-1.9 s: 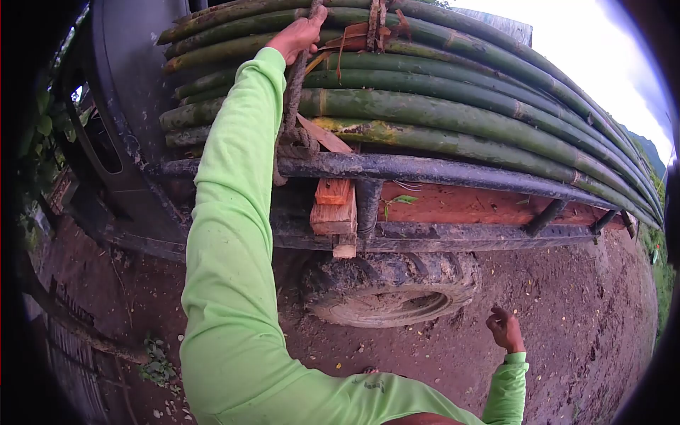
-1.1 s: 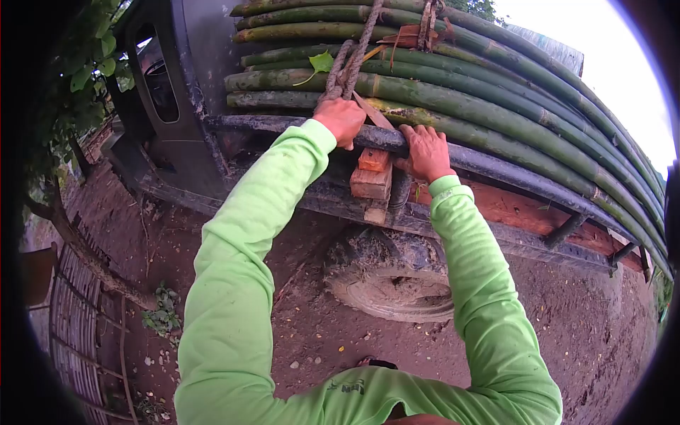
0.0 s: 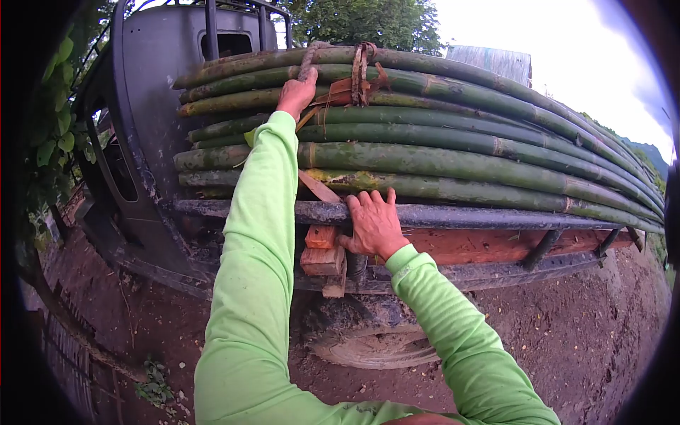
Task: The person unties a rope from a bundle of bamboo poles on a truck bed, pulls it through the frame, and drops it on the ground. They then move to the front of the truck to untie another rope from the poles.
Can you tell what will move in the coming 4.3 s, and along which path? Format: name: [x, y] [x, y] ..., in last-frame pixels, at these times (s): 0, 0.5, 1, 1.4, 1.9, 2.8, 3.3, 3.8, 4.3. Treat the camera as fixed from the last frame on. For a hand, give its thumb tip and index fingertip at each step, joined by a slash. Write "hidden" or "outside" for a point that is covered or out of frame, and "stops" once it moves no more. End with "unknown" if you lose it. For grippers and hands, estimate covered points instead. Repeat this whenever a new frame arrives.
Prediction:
thick brown rope: [304, 72] [304, 73] [304, 75] [304, 74] [304, 74] [284, 70] [285, 72] [305, 76] [307, 75]
left hand: [314, 67]/[298, 88] [314, 73]/[300, 88] [316, 76]/[301, 89] [312, 77]/[300, 88] [310, 78]/[299, 88] [291, 80]/[281, 85] [293, 80]/[283, 85] [313, 80]/[302, 90] [315, 81]/[303, 90]
right hand: [346, 239]/[353, 200] [346, 237]/[353, 199] [354, 225]/[357, 202] [351, 233]/[356, 201] [349, 225]/[356, 202] [352, 221]/[361, 209] [354, 220]/[362, 209] [348, 225]/[355, 202] [345, 224]/[354, 198]

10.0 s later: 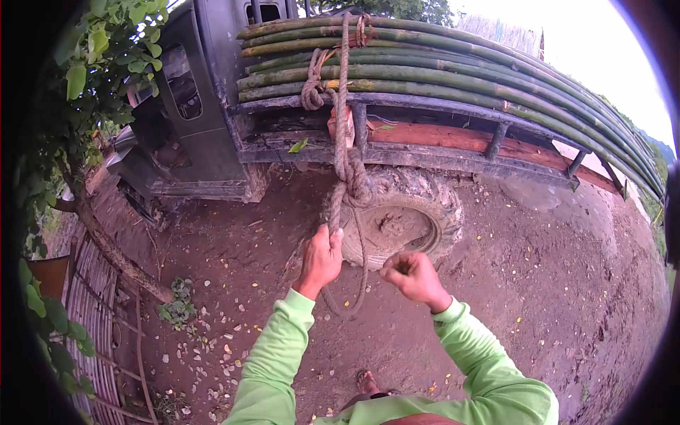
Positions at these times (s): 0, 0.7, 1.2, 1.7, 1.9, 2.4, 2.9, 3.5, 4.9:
thick brown rope: [338, 197] [303, 281] [242, 338] [226, 303] [209, 336] [225, 346] [217, 309] [201, 338] [213, 333]
left hand: [342, 232]/[333, 239] [255, 379]/[239, 363] [236, 371]/[236, 370] outside [176, 390]/[179, 385] outside [179, 415]/[185, 417] [194, 424]/outside outside
right hand: [382, 270]/[386, 268] [330, 195]/[315, 213] [287, 312]/[294, 293] [219, 228]/[225, 230] [193, 336]/[202, 331] [232, 293]/[230, 288] [187, 276]/[201, 274] [235, 302]/[237, 296] [207, 242]/[214, 243]

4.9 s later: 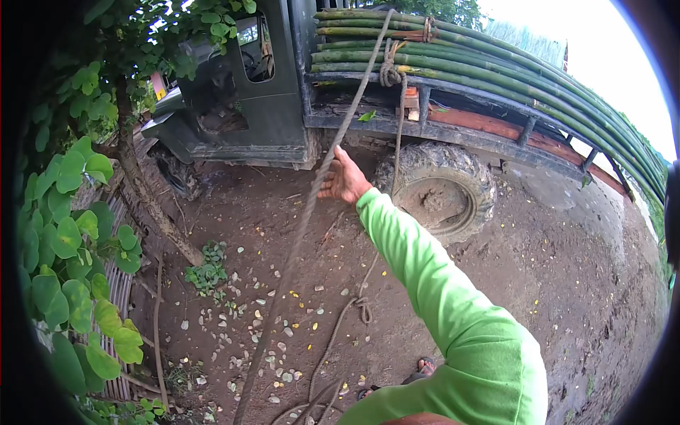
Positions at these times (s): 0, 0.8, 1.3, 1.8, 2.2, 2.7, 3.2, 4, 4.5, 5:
thick brown rope: [289, 266] [328, 342] [359, 301] stops
left hand: [237, 412]/[242, 421] [291, 398]/[302, 406] [376, 374]/[372, 382] [470, 374]/[458, 376] [497, 361]/[482, 361] [539, 324]/[522, 325] [531, 340]/[518, 342] [473, 348]/[469, 363] [399, 355]/[402, 364] [350, 312]/[360, 322]
right hand: [336, 153]/[326, 165] [323, 404]/[318, 400] [474, 382]/[478, 369] outside outside [588, 363]/[586, 364] [574, 366]/[571, 369] [557, 321]/[557, 322] [501, 299]/[501, 293] [451, 265]/[453, 264]

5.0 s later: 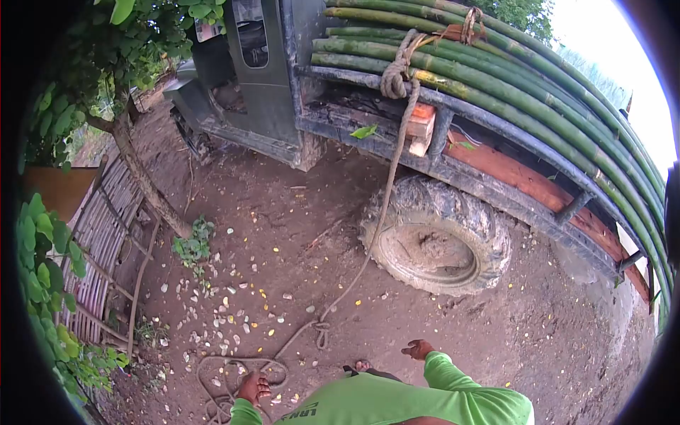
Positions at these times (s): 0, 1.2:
left hand: [255, 367]/[265, 377] [266, 57]/[282, 58]
right hand: [401, 350]/[410, 344] [324, 82]/[332, 63]

